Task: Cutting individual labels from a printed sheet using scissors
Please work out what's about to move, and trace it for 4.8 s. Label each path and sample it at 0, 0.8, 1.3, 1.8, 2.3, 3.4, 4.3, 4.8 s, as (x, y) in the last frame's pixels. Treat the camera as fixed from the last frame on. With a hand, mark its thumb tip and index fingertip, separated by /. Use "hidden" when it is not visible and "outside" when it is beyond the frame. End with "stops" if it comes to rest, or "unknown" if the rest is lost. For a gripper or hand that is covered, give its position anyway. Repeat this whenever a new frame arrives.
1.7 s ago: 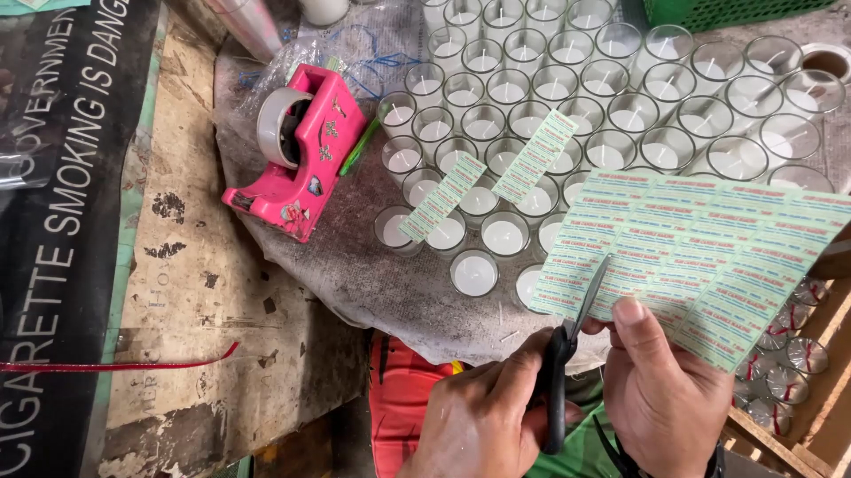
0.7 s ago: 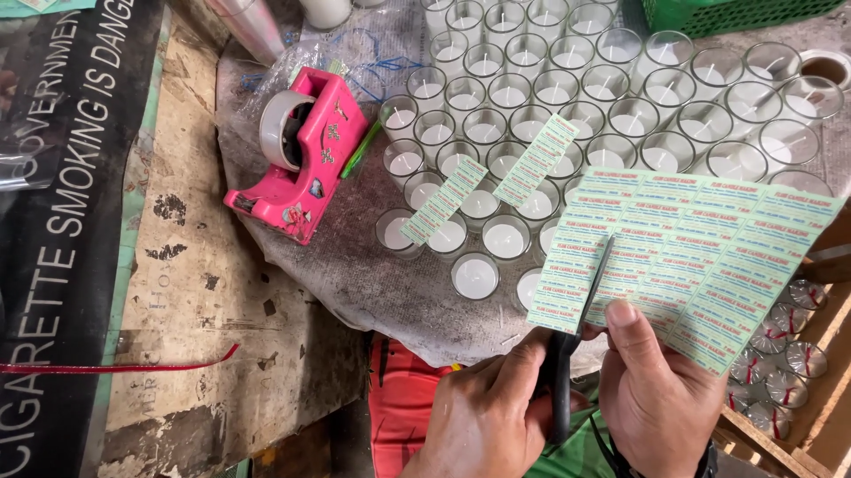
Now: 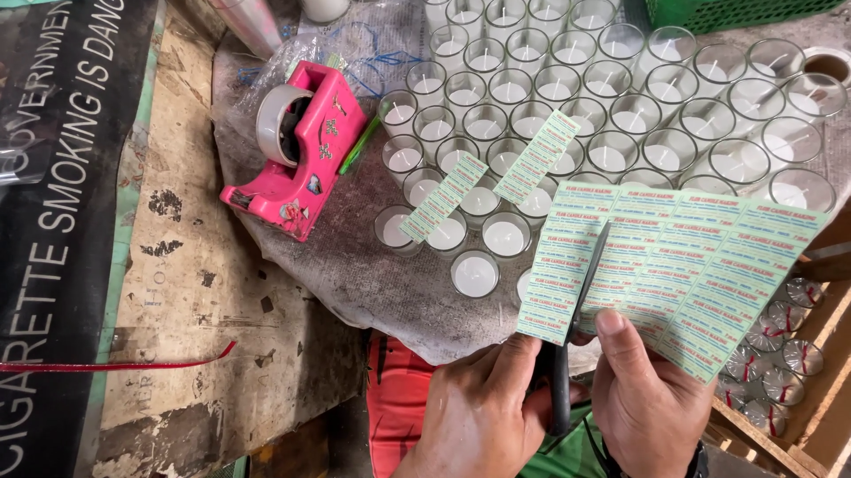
black-handled scissors: (566, 340) (567, 333) (567, 329) (566, 305) (559, 339) (583, 347) stops
green printed label sheet: (672, 272) (663, 278) (653, 278) (674, 240) (742, 218) (695, 250) stops
green label strip: hidden hidden hidden (548, 253) (498, 201) stops
left hand: (556, 380)/(540, 322) (568, 371)/(549, 313) (565, 363)/(553, 334) (582, 341)/(545, 314) (578, 446)/(553, 338) (555, 426)/(557, 321) (582, 424)/(560, 317) (545, 422)/(556, 320)
right hand: (608, 312)/(652, 269) (603, 318)/(627, 289) (596, 320)/(611, 304) (651, 294)/(634, 327) (692, 280)/(695, 257) (641, 303)/(665, 274) (637, 304)/(663, 273) (636, 302)/(657, 270)

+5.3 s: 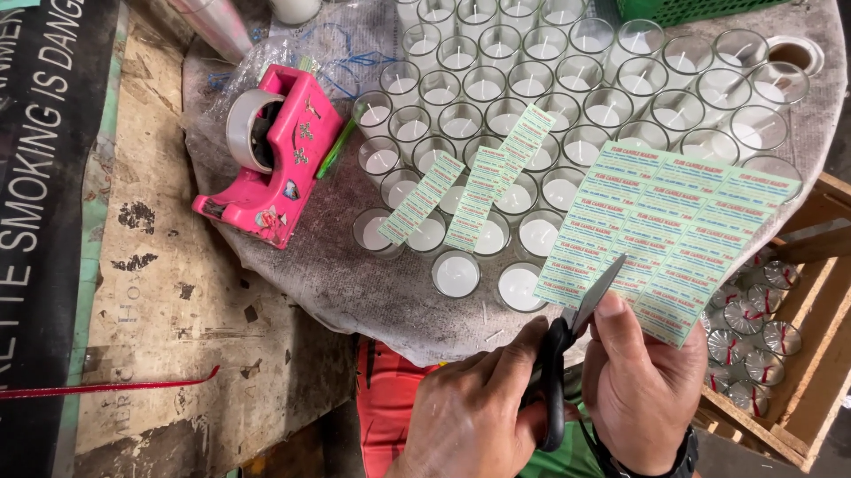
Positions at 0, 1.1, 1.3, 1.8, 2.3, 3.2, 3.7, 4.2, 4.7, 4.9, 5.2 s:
black-handled scissors: (560, 341) (558, 338) (558, 337) (555, 336) (552, 334) (546, 339) (521, 342) (535, 355) (539, 350) (538, 346) (543, 338)
green printed label sheet: (661, 239) (648, 242) (647, 245) (643, 247) (645, 247) (621, 258) (591, 260) (595, 276) stops
left hand: (540, 393)/(538, 317) (542, 380)/(533, 322) (542, 381)/(532, 318) (538, 375)/(529, 318) (529, 367)/(531, 321) (510, 377)/(524, 319) (523, 382)/(502, 338) (547, 389)/(523, 323) (547, 382)/(531, 336) (518, 380)/(522, 333) (527, 380)/(523, 342)
right hand: (607, 295)/(632, 259) (598, 298)/(617, 267) (596, 300)/(622, 266) (595, 302)/(602, 304) (591, 304)/(612, 301) (579, 310)/(584, 313) (662, 318)/(658, 256) (615, 268)/(623, 257) (617, 266)/(623, 244) (614, 265)/(622, 245) (608, 267)/(614, 249)

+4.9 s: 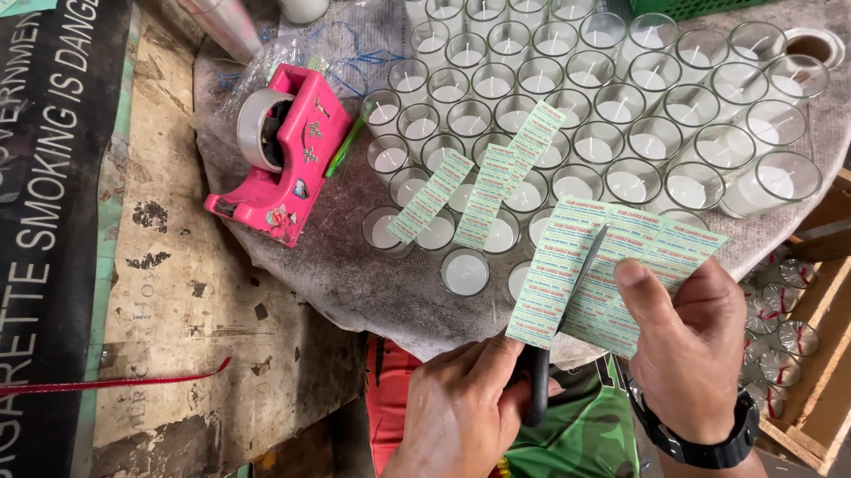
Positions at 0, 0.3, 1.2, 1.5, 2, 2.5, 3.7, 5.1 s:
black-handled scissors: (548, 345) (552, 337) (549, 342) (546, 336) (542, 272) (429, 208) (567, 336) (571, 334)
green printed label sheet: (610, 270) (608, 270) (619, 263) (626, 256) (643, 231) (748, 168) (661, 227) (670, 220)
green label strip: hidden hidden hidden (560, 263) (584, 200) (555, 247) stops
left hand: (527, 380)/(531, 333) (537, 380)/(532, 341) (546, 363)/(534, 297) (548, 355)/(532, 290) (562, 327)/(537, 310) (458, 256)/(455, 203) (547, 391)/(553, 302) (545, 395)/(554, 301)
right hand: (626, 263)/(633, 243) (620, 265)/(625, 247) (614, 266)/(615, 244) (619, 270)/(611, 236) (636, 256)/(632, 255) (696, 238)/(698, 213) (618, 289)/(650, 256) (617, 286)/(651, 259)

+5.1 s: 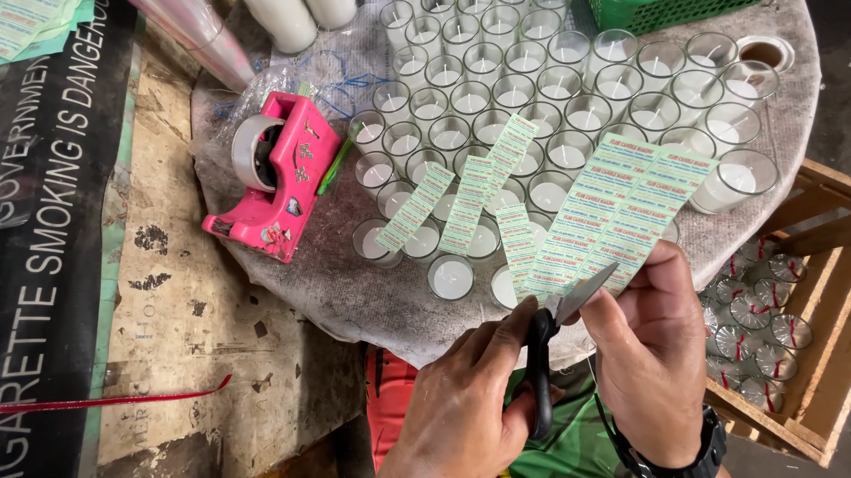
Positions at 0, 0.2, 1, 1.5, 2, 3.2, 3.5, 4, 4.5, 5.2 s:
black-handled scissors: (544, 332) (543, 333) (544, 329) (544, 328) (544, 326) (543, 331) (544, 330) (540, 342) (540, 343) (539, 350)
green printed label sheet: (621, 219) (620, 220) (625, 213) (623, 214) (623, 218) (608, 229) (609, 234) (605, 241) (600, 248) (600, 263)
left hand: (524, 392)/(525, 300) (519, 400)/(523, 301) (517, 393)/(527, 307) (512, 389)/(528, 314) (509, 390)/(528, 314) (511, 392)/(524, 317) (508, 390)/(525, 321) (512, 397)/(523, 325) (515, 390)/(521, 324) (526, 391)/(523, 330)
right hand: (578, 282)/(608, 256) (580, 284)/(606, 256) (588, 285)/(610, 254) (589, 285)/(607, 256) (588, 284)/(605, 255) (607, 274)/(597, 243) (609, 273)/(601, 240) (620, 267)/(612, 219) (609, 275)/(598, 233) (619, 263)/(612, 215)

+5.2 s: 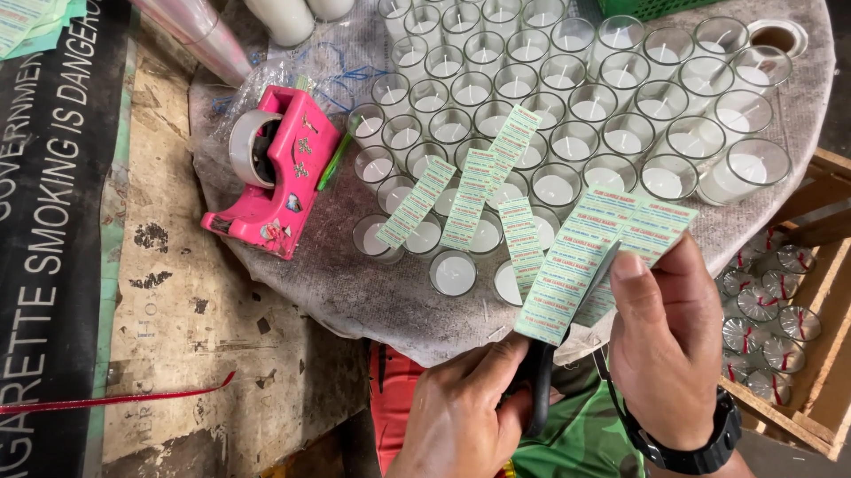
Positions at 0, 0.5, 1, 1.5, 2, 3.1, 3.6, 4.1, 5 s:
black-handled scissors: (545, 348) (550, 349) (550, 348) (553, 347) (555, 341) (486, 287) (304, 241) (348, 265) (341, 282)
green printed label sheet: (609, 259) (596, 267) (594, 272) (621, 262) (618, 262) (672, 236) (641, 328) (504, 436) (524, 470)
green label strip: hidden hidden hidden (555, 292) (554, 297) (519, 261) (536, 403) (522, 467) (526, 427)
left hand: (532, 389)/(529, 328) (506, 390)/(533, 324) (500, 391)/(529, 325) (512, 390)/(526, 352) (506, 385)/(529, 336) (508, 319)/(500, 320) (308, 290)/(291, 245) (353, 281)/(330, 251) (481, 435)/(480, 436)
right hand: (629, 259)/(622, 209) (615, 272)/(602, 229) (609, 273)/(598, 236) (617, 267)/(602, 254) (614, 264)/(598, 245) (696, 216)/(693, 221) (656, 323)/(649, 306) (524, 452)/(525, 439) (537, 454)/(545, 462)

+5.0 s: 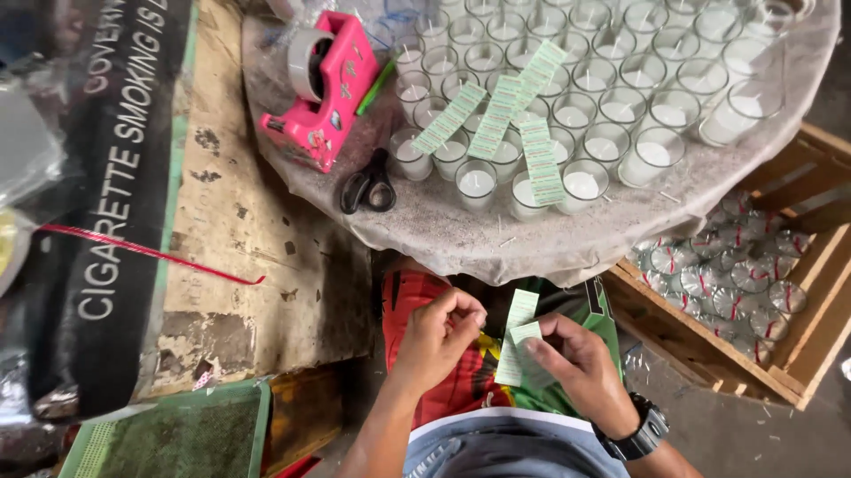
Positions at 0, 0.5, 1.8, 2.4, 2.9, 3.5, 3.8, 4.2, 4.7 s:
green printed label sheet: (516, 355) (538, 350) (580, 343) (629, 261) (623, 280) (632, 271) (636, 267) (638, 271) (629, 280)
green label strip: (536, 74) (536, 74) (536, 74) (536, 74) (536, 74) (535, 66) (534, 62) (539, 30) (534, 80)
green label strip: (541, 162) (541, 162) (544, 164) (580, 175) (588, 279) (605, 275) (608, 272) (608, 275) (604, 285)
green label strip: (521, 316) (542, 312) (582, 343) (634, 260) (624, 278) (632, 267) (637, 262) (639, 266) (629, 276)
left hand: (482, 317)/(481, 320) (519, 338)/(514, 333) (547, 154)/(532, 111) (576, 128)/(563, 129) (607, 226)/(591, 219) (541, 74)/(511, 52) (538, 74)/(517, 55) (542, 10)/(531, 24) (540, 48)/(515, 53)
right hand: (529, 341)/(535, 349) (543, 342)/(548, 351) (587, 324)/(585, 330) (643, 242)/(629, 240) (626, 246)/(602, 246) (624, 242)/(621, 254) (628, 239)/(627, 245) (632, 244)/(629, 251) (625, 257)/(619, 253)

